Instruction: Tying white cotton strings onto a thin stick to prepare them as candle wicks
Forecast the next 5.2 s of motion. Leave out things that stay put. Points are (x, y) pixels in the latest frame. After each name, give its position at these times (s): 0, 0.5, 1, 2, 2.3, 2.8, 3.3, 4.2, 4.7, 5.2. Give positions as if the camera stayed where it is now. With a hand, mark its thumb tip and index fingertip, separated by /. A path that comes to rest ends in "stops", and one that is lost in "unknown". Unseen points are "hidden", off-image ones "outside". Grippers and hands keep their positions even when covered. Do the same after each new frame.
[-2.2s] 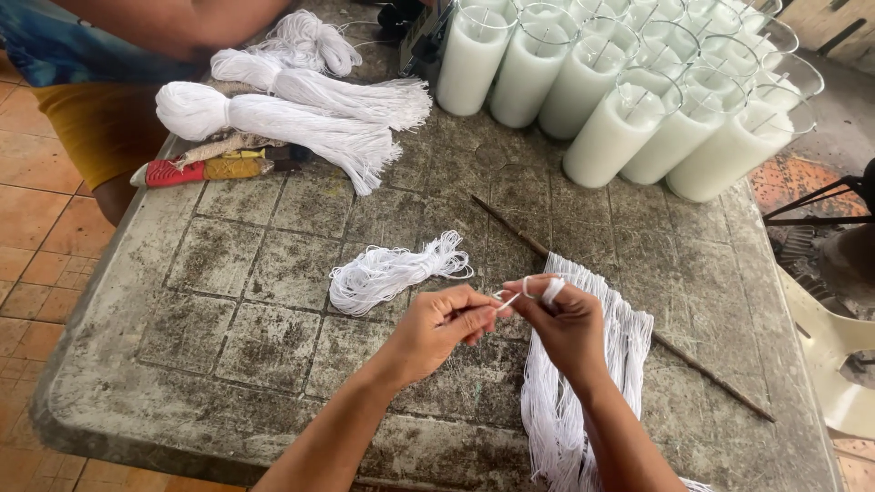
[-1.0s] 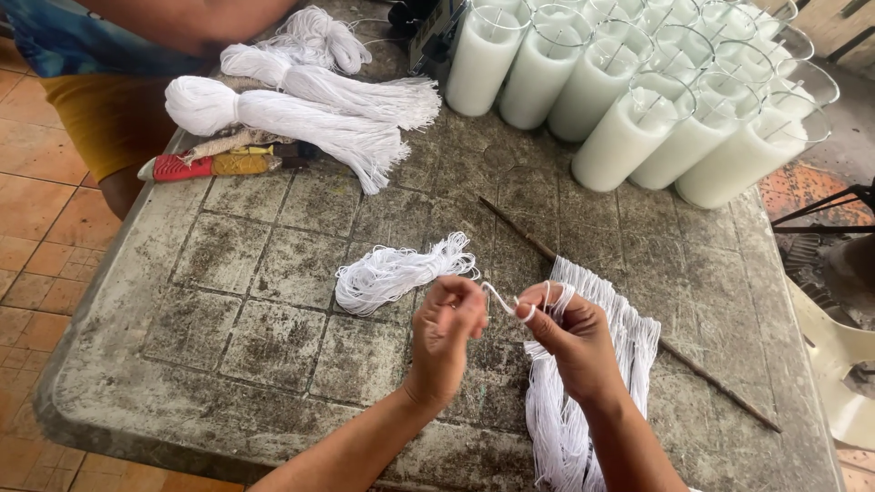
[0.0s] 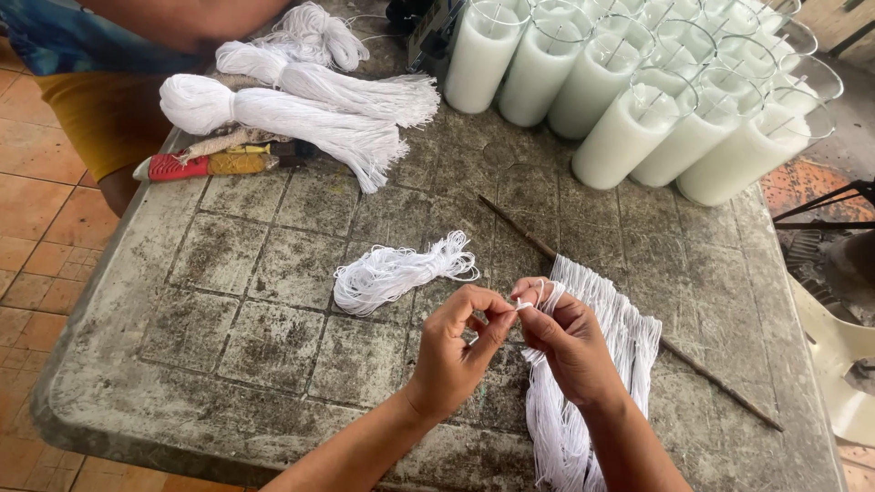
small looped bundle of white strings: (401, 271) (401, 271) (401, 271) (401, 271) (401, 271) (401, 271) (401, 271) (401, 271) (379, 275) (438, 292)
bunch of knotted white wick strings: (554, 298) (556, 300) (548, 319) (547, 303) (556, 300) (548, 303) (534, 314) (566, 321) (611, 321) (571, 293)
single white cotton string: (520, 305) (516, 302) (494, 320) (499, 301) (499, 296) (501, 316) (492, 345) (526, 332) hidden hidden
left hand: (510, 316)/(507, 319) (503, 314)/(513, 307) (496, 299)/(496, 299) (481, 291)/(484, 297) (480, 295)/(483, 301) (496, 309)/(492, 313) (482, 290)/(475, 279) (520, 333)/(512, 344) (456, 274)/(450, 258) (477, 309)/(484, 285)
right hand: (527, 311)/(522, 310) (519, 312)/(516, 312) (575, 273)/(546, 310) (515, 304)/(504, 311) (516, 296)/(515, 308) (505, 316)/(504, 321) (498, 338)/(508, 346) (601, 283)/(562, 267) (834, 309)/(859, 315) (521, 299)/(521, 279)

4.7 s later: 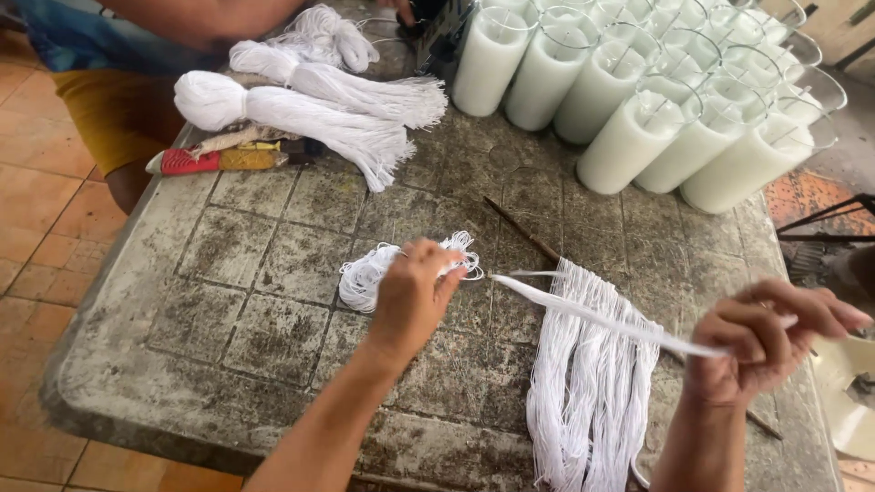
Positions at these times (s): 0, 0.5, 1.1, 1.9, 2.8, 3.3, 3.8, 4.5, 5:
small looped bundle of white strings: (387, 271) (445, 289) (444, 296) (370, 269) stops
bunch of knotted white wick strings: (615, 323) (576, 294) (651, 284) (705, 294) (529, 297) (524, 307) (545, 315) (662, 276) (548, 302)
single white cotton string: hidden hidden (539, 282) (556, 298) (455, 305) (466, 305) (507, 314) (518, 265) (499, 282)
left hand: (462, 273)/(456, 257) (482, 307)/(490, 283) (452, 299)/(465, 283) (478, 320)/(497, 307) (400, 310)/(396, 314) (428, 323)/(421, 325) (507, 312)/(515, 265) (403, 273)/(406, 261) (483, 309)/(480, 307)
right hand: (838, 314)/(863, 320) (526, 299)/(527, 279) (619, 275)/(610, 275) (633, 271)/(645, 269) (496, 321)/(503, 307) (484, 335)/(483, 303) (499, 324)/(503, 315) (613, 266)/(623, 265) (501, 326)/(501, 292)

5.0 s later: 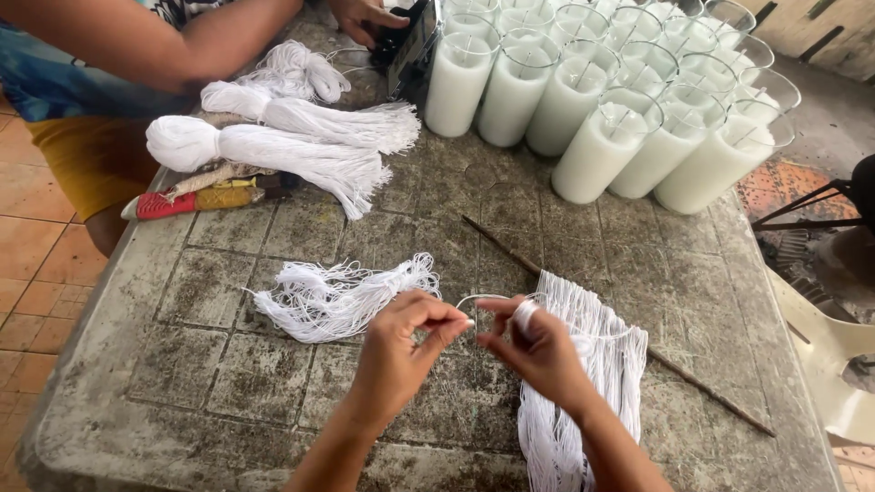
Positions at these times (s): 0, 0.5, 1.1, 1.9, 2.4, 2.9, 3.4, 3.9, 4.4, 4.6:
bunch of knotted white wick strings: (525, 316) (507, 325) (534, 315) (533, 313) (618, 284) (525, 321) (556, 321) (543, 328) (550, 326) (526, 332)
single white cotton string: (474, 299) (412, 306) (486, 307) (485, 307) (520, 294) (482, 321) (507, 333) (501, 347) (514, 347) (512, 360)
left hand: (459, 328)/(456, 326) (308, 287)/(312, 281) (489, 339)/(489, 361) (496, 354)/(501, 358) (451, 324)/(466, 332) (475, 335)/(473, 332) (498, 346)/(510, 346) (490, 344)/(491, 337) (503, 353)/(510, 350) (513, 349)/(517, 350)
right hand: (481, 343)/(478, 308) (482, 349)/(485, 354) (494, 318)/(494, 323) (494, 315)/(494, 320) (587, 280)/(581, 285) (484, 355)/(481, 312) (511, 339)/(509, 324) (507, 354)/(508, 341) (511, 329)/(507, 313) (500, 337)/(495, 328)

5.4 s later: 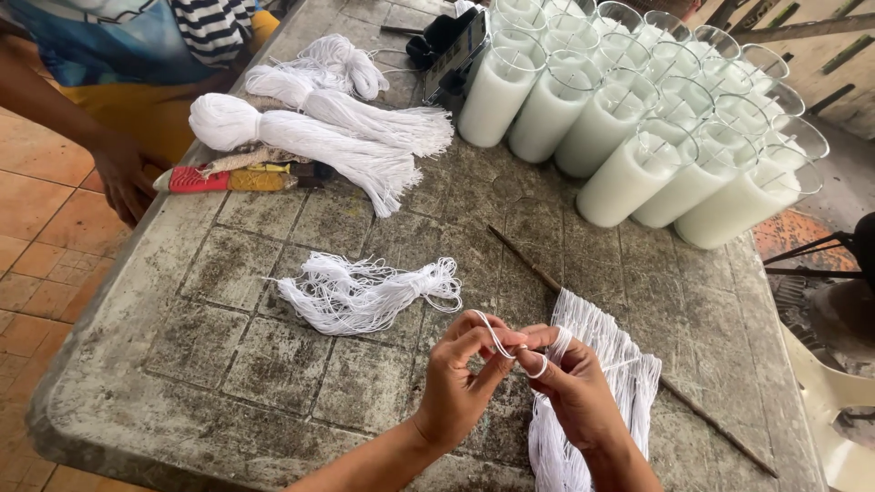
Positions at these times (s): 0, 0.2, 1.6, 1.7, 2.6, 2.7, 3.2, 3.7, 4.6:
small looped bundle of white strings: (366, 292) (366, 292) (366, 292) (366, 292) (366, 292) (366, 292) (366, 292) (366, 292) (393, 299)
bunch of knotted white wick strings: (561, 343) (578, 339) (556, 337) (558, 339) (572, 346) (569, 350) (536, 361) (591, 345) (565, 329)
single white cotton string: (503, 347) (510, 337) (517, 343) (511, 337) (522, 364) (523, 366) (511, 410) (516, 406) hidden
left hand: (516, 349)/(520, 341) (484, 342)/(478, 347) (502, 333)/(501, 340) (493, 325)/(495, 331) (518, 354)/(512, 366) (520, 360)/(512, 370) (488, 316)/(484, 288) (534, 379)/(526, 401) (462, 306)/(463, 293)
right hand: (525, 355)/(524, 350) (538, 342)/(537, 338) (533, 338)/(533, 355) (527, 347)/(527, 354) (523, 337)/(527, 329) (526, 330)/(528, 325) (550, 335)/(547, 342) (643, 305)/(628, 282) (534, 328)/(517, 317)

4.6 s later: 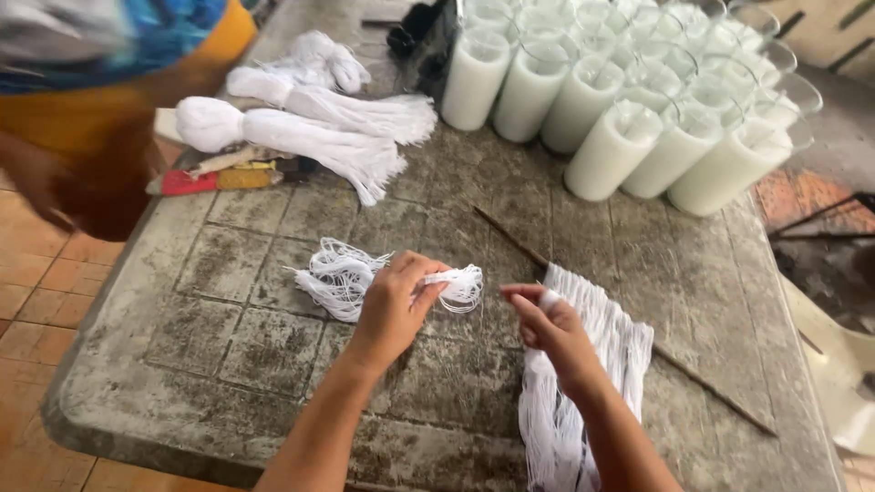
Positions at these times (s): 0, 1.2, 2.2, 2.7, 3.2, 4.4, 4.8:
small looped bundle of white strings: (376, 282) (357, 272) stops
bunch of knotted white wick strings: (548, 301) (592, 314) (512, 299) (507, 309) (644, 270) (535, 302) (553, 305)
single white cotton string: hidden (514, 307) (469, 306) (477, 315) (502, 259) (459, 303) (494, 313)
left hand: (445, 284)/(446, 272) (510, 337)/(519, 283) (444, 308)/(433, 309) (473, 312)/(466, 315) (400, 255)/(403, 254) (481, 309)/(487, 300) (510, 339)/(490, 330)
right hand: (517, 301)/(502, 292) (538, 303)/(546, 296) (478, 326)/(483, 308) (474, 322)/(473, 319) (597, 262)/(604, 269) (498, 316)/(498, 306) (513, 309)/(514, 305)

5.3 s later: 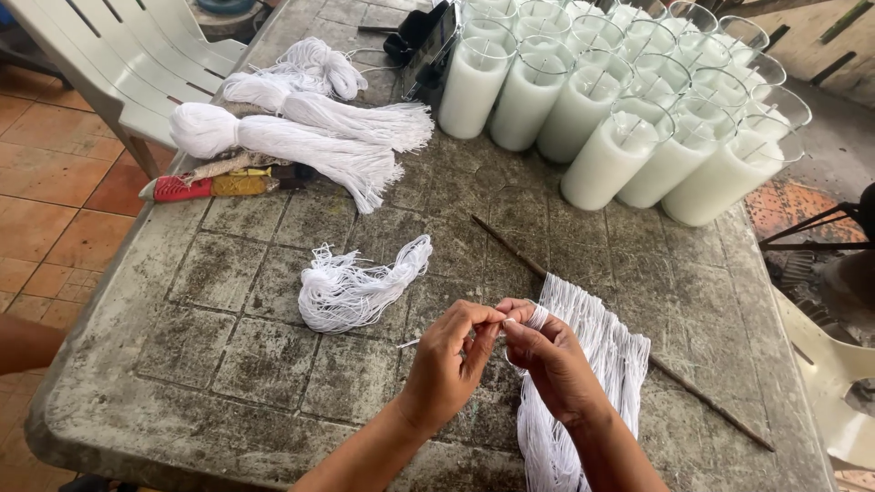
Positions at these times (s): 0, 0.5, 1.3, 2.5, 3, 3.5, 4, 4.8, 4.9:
small looped bundle of white strings: (360, 288) (360, 288) (360, 288) (360, 288) (360, 288) (360, 288) (343, 285) (429, 296) (430, 296)
bunch of knotted white wick strings: (537, 318) (541, 317) (528, 317) (522, 320) (525, 332) (537, 328) (556, 355) (542, 314) (555, 310)
single white cotton string: (502, 324) (505, 322) (491, 326) (479, 323) (502, 339) (442, 330) hidden hidden hidden
left hand: (497, 328)/(500, 319) (506, 332)/(503, 311) (478, 316)/(473, 311) (464, 325)/(460, 309) (537, 357)/(516, 328) (526, 345)/(518, 325) (414, 293)/(413, 267) (454, 308)/(457, 293) (450, 304)/(455, 291)
right hand: (509, 328)/(510, 326) (519, 318)/(506, 311) (503, 319)/(510, 339) (489, 334)/(488, 334) (541, 301)/(502, 281) (566, 298)/(535, 277) (669, 297)/(662, 324) (500, 316)/(502, 315) (509, 311)/(507, 313)

